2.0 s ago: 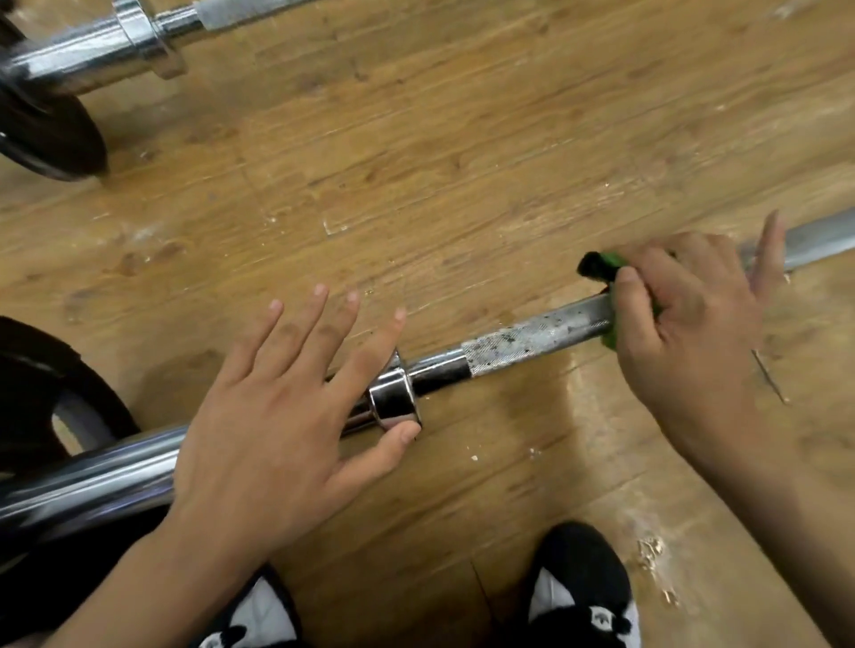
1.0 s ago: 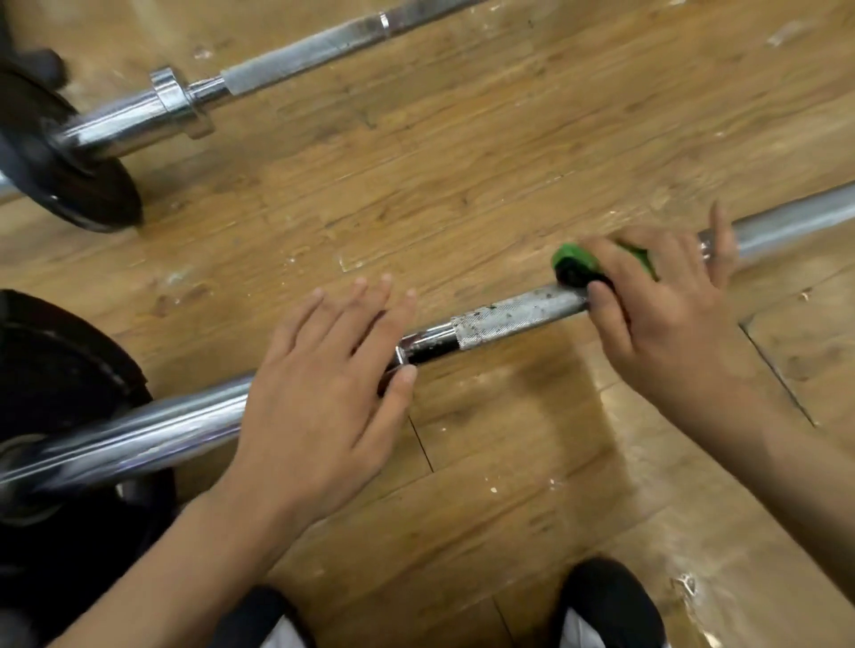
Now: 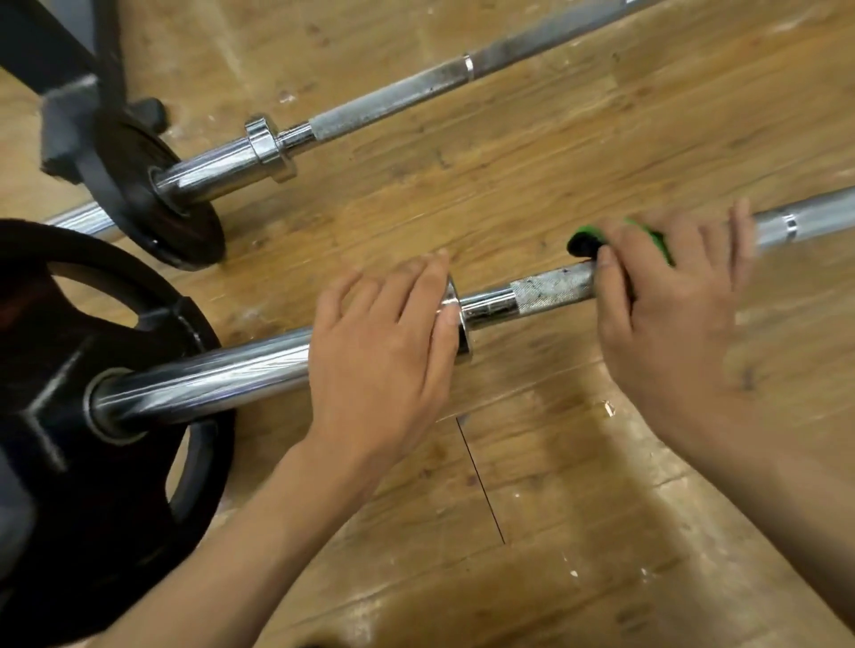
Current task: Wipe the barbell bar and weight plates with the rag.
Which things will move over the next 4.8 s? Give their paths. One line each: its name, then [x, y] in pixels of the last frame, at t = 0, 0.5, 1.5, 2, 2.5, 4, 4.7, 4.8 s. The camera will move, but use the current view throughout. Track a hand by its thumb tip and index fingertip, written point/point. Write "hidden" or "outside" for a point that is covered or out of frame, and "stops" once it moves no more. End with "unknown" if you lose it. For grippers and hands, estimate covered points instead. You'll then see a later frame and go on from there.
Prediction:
green and black rag: [598, 242] [578, 219] [575, 206] [551, 238] [590, 337] [595, 523] [805, 416] [780, 408]
barbell with large black plate: [474, 310] [471, 278] [463, 262] [476, 293] [516, 409] [526, 569] [563, 527] [562, 520]
left hand: [437, 292]/[430, 263] [429, 252]/[422, 238] [418, 231]/[419, 246] [432, 272]/[423, 246] [493, 404]/[477, 339] [558, 609]/[503, 509] [546, 569]/[481, 486] [545, 559]/[480, 485]
right hand: [622, 243]/[609, 228] [591, 218]/[586, 196] [578, 215]/[581, 178] [560, 239]/[551, 224] [611, 342]/[594, 315] [574, 555]/[556, 519] [832, 426]/[797, 394] [808, 426]/[776, 394]

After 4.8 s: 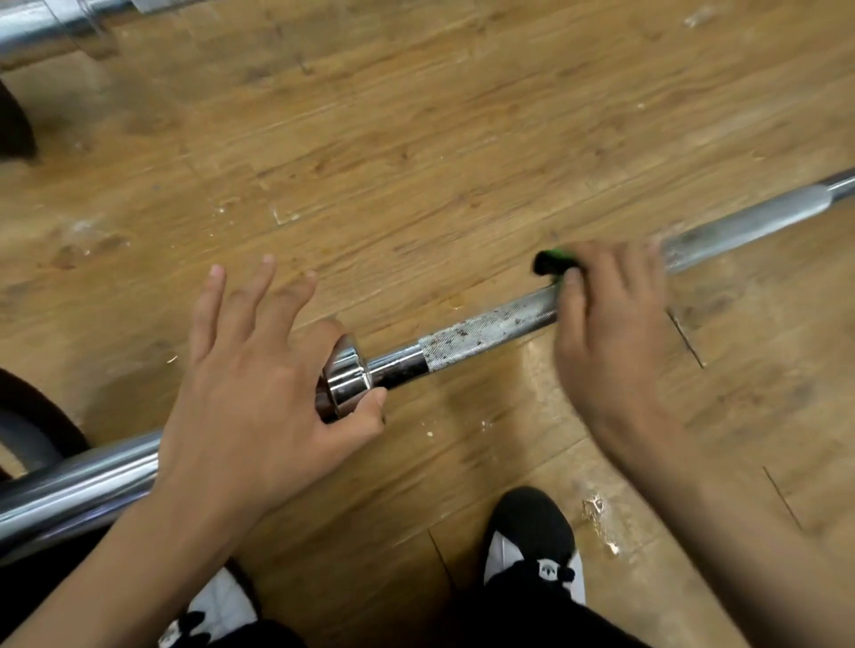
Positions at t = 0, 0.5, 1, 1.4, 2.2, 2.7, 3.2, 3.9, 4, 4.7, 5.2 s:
green and black rag: [558, 263] [500, 238] [476, 187] [490, 148] [356, 134] [355, 133] [399, 129] [394, 187] [399, 190] [391, 187] [376, 186]
barbell with large black plate: [398, 366] [385, 299] [369, 240] [339, 194] [298, 142] [307, 148] [330, 179] [340, 220] [342, 221] [336, 211] [318, 204]
left hand: [375, 386]/[331, 350] [367, 295]/[323, 277] [323, 201]/[306, 215] [296, 183]/[271, 160] [274, 114]/[259, 119] [269, 121]/[260, 121] [301, 164]/[276, 145] [320, 196]/[304, 196] [320, 206]/[307, 197] [333, 215]/[304, 186] [311, 223]/[288, 159]
right hand: [571, 271]/[559, 256] [512, 248]/[521, 192] [481, 203]/[484, 152] [501, 155]/[506, 95] [359, 132]/[332, 87] [373, 129]/[362, 85] [422, 102]/[425, 131] [383, 215]/[376, 156] [395, 218]/[378, 151] [388, 202]/[381, 159] [378, 215]/[375, 164]

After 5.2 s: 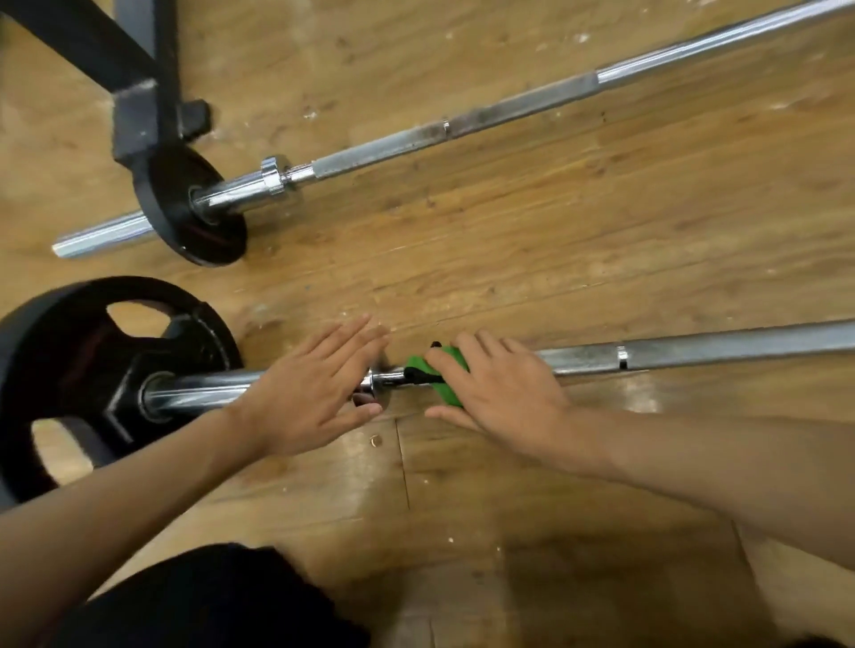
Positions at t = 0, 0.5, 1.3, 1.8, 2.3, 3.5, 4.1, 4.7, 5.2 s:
green and black rag: [436, 370] [429, 349] [505, 354] [562, 338] [560, 333] [621, 333] [626, 338] [637, 352] [673, 373]
barbell with large black plate: [390, 378] [409, 355] [459, 359] [526, 355] [521, 350] [561, 348] [561, 360] [558, 370] [550, 390]
left hand: [380, 396]/[381, 330] [453, 409]/[393, 325] [499, 398]/[417, 315] [555, 364]/[493, 291] [553, 342]/[491, 296] [555, 347]/[502, 302] [574, 370]/[515, 301] [564, 370]/[516, 320] [560, 394]/[496, 368]
right hand: [429, 399]/[442, 346] [435, 378]/[437, 338] [513, 369]/[513, 320] [572, 356]/[576, 316] [569, 359]/[576, 313] [639, 350]/[625, 314] [637, 347]/[616, 298] [654, 363]/[625, 311] [688, 380]/[651, 333]

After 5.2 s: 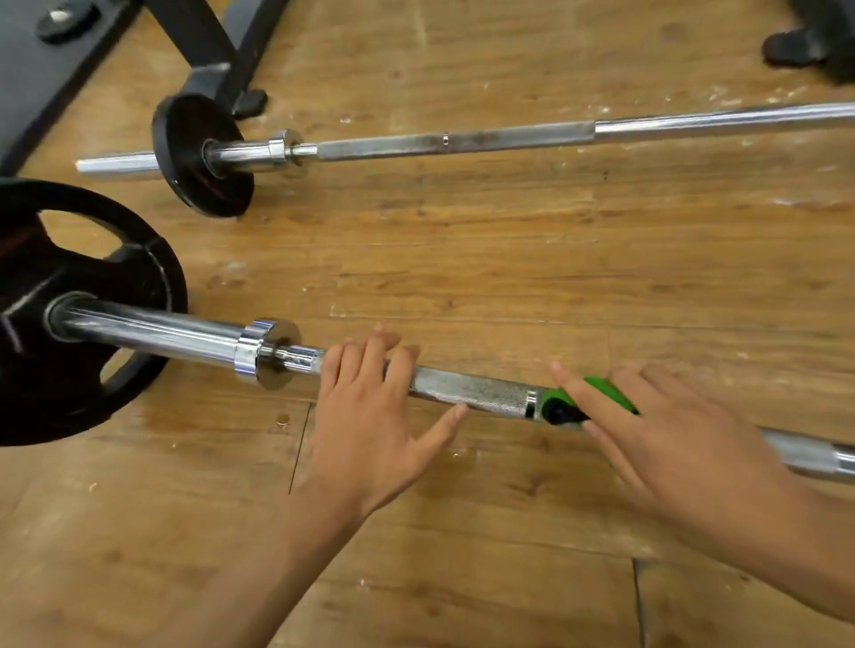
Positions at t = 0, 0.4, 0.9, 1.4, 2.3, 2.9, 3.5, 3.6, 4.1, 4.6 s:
green and black rag: [581, 401] [542, 432] [443, 493] [433, 531] [462, 386] [560, 385] [526, 469] [465, 473] [406, 536] [418, 555]
barbell with large black plate: [448, 387] [423, 418] [389, 486] [380, 528] [324, 349] [449, 358] [423, 447] [408, 464] [266, 500] [359, 539]
left hand: [455, 392]/[408, 358] [422, 426]/[391, 372] [404, 504]/[376, 418] [396, 544]/[370, 454] [424, 366]/[427, 342] [425, 343]/[430, 313] [424, 468]/[397, 381] [421, 489]/[389, 403] [403, 567]/[366, 474] [383, 527]/[375, 435]
right hand: [594, 411]/[570, 353] [553, 446]/[530, 386] [470, 512]/[444, 443] [462, 555]/[430, 474] [487, 407]/[479, 356] [578, 397]/[566, 341] [545, 489]/[535, 424] [498, 483]/[478, 427] [448, 566]/[426, 482] [459, 595]/[436, 506]

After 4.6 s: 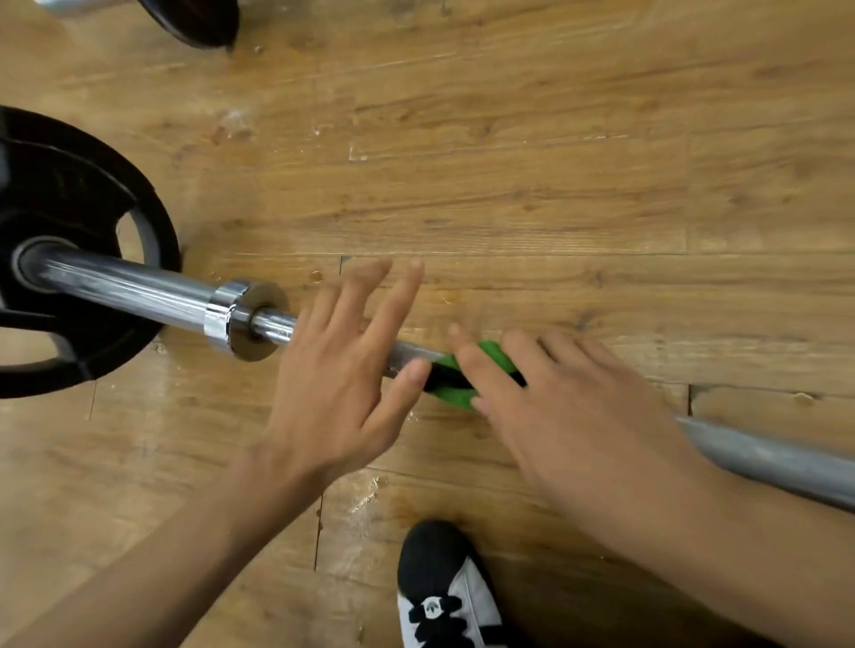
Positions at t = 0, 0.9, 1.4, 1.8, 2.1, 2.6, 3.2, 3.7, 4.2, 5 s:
green and black rag: [465, 375] [535, 370] [563, 336] [737, 364] [550, 285] [629, 236] [652, 178] [701, 135] [630, 167] [613, 209]
barbell with large black plate: [403, 358] [460, 359] [467, 326] [473, 311] [473, 282] [495, 231] [509, 171] [574, 153] [540, 176] [530, 221]
left hand: [428, 336]/[411, 259] [489, 326]/[441, 249] [499, 347]/[475, 243] [503, 319]/[460, 234] [511, 290]/[460, 205] [530, 246]/[487, 162] [548, 198]/[532, 116] [570, 113]/[523, 98] [522, 111]/[507, 112] [531, 194]/[500, 128]
right hand: [507, 410]/[482, 328] [560, 382]/[564, 318] [584, 342]/[587, 300] [745, 368]/[734, 316] [576, 286]/[591, 273] [644, 236]/[662, 224] [650, 198]/[666, 145] [729, 144]/[734, 106] [666, 188]/[666, 126] [655, 211]/[636, 192]

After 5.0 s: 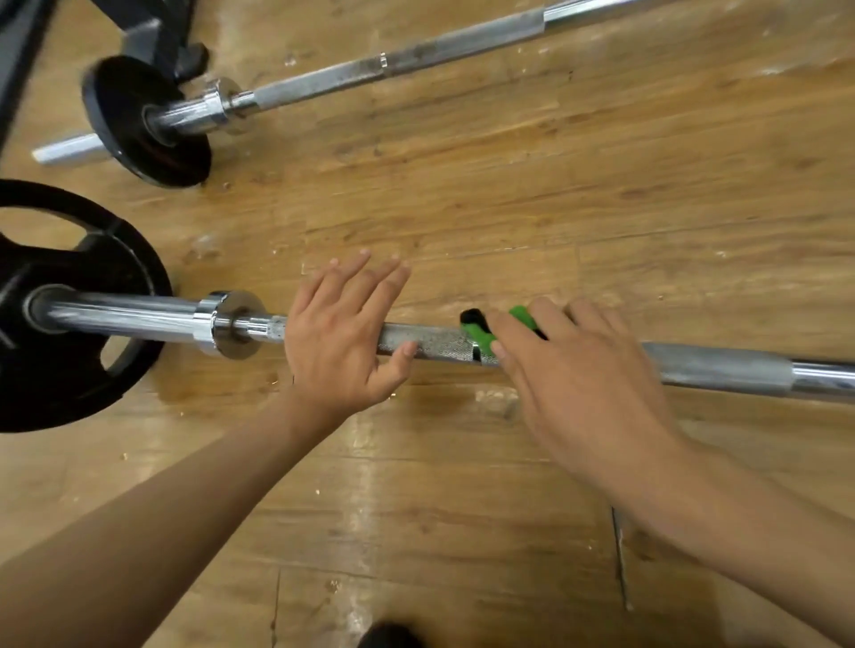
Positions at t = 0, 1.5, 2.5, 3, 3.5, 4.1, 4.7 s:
green and black rag: [492, 330] [592, 490] [763, 396] [688, 360] [629, 338] [637, 302] [505, 258]
barbell with large black plate: [427, 342] [433, 478] [509, 384] [499, 352] [459, 326] [477, 307] [444, 262]
left hand: [422, 323]/[404, 263] [422, 469]/[386, 367] [465, 342]/[450, 297] [463, 307]/[458, 275] [431, 294]/[426, 255] [440, 262]/[432, 235] [448, 225]/[438, 206]
right hand: [520, 333]/[512, 313] [622, 516]/[615, 447] [792, 412]/[790, 372] [708, 379]/[707, 330] [656, 356]/[639, 290] [649, 312]/[647, 265] [538, 273]/[522, 224]

